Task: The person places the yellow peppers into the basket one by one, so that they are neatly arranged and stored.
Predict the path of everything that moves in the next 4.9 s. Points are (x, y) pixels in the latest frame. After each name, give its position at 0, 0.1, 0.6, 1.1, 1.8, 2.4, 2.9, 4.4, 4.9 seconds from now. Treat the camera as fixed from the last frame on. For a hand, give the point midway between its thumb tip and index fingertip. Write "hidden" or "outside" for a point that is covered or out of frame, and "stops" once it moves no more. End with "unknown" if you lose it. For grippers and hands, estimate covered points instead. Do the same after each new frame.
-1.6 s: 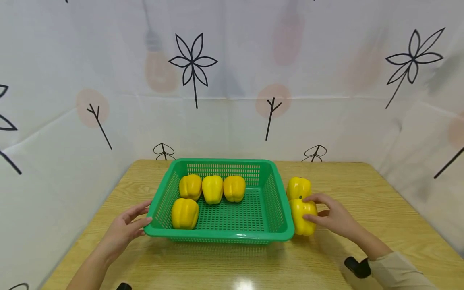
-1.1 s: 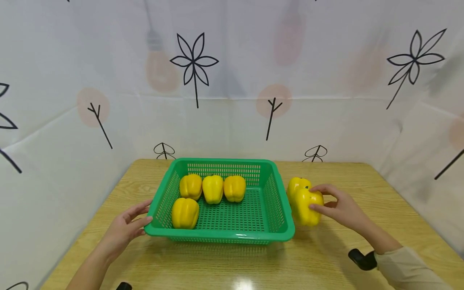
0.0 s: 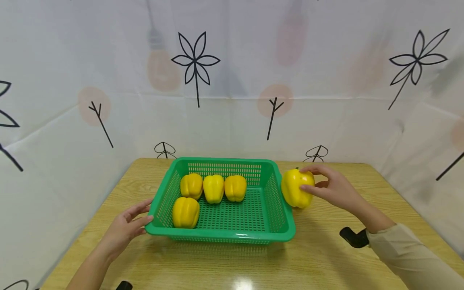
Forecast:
yellow bell pepper: (298, 188) (296, 187) (286, 184) (271, 182) (252, 180) (235, 182) (223, 184) (210, 213) (215, 216)
right hand: (308, 181) (306, 180) (296, 177) (281, 175) (261, 173) (243, 174) (230, 177) (215, 205) (222, 209)

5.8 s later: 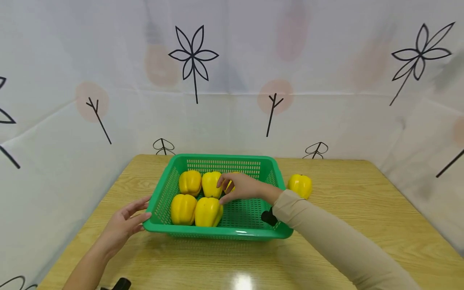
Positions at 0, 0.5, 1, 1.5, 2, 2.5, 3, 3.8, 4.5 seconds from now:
right hand: (225, 196) (234, 182) (247, 177) (263, 175) (280, 173) (294, 173) (301, 177) (304, 189) (306, 191)

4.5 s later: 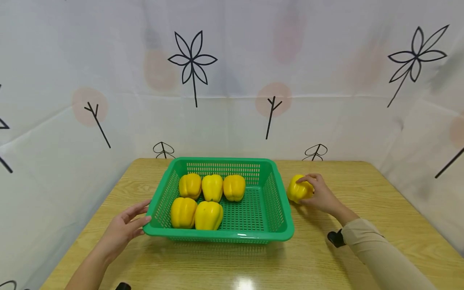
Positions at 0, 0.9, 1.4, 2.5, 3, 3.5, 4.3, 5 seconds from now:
yellow bell pepper: (300, 189) (304, 181) (304, 176) (287, 169) (274, 170) (256, 172) (236, 186) (232, 205)
right hand: (306, 193) (312, 186) (313, 181) (297, 176) (283, 176) (266, 178) (243, 191) (239, 209)

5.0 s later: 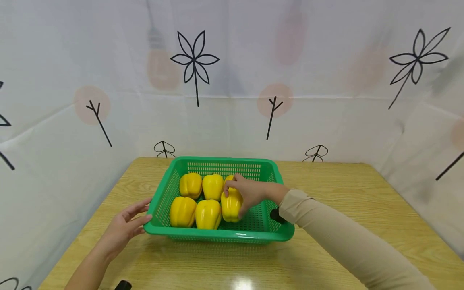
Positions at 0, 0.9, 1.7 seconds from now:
right hand: (239, 209) (240, 197) (267, 178)

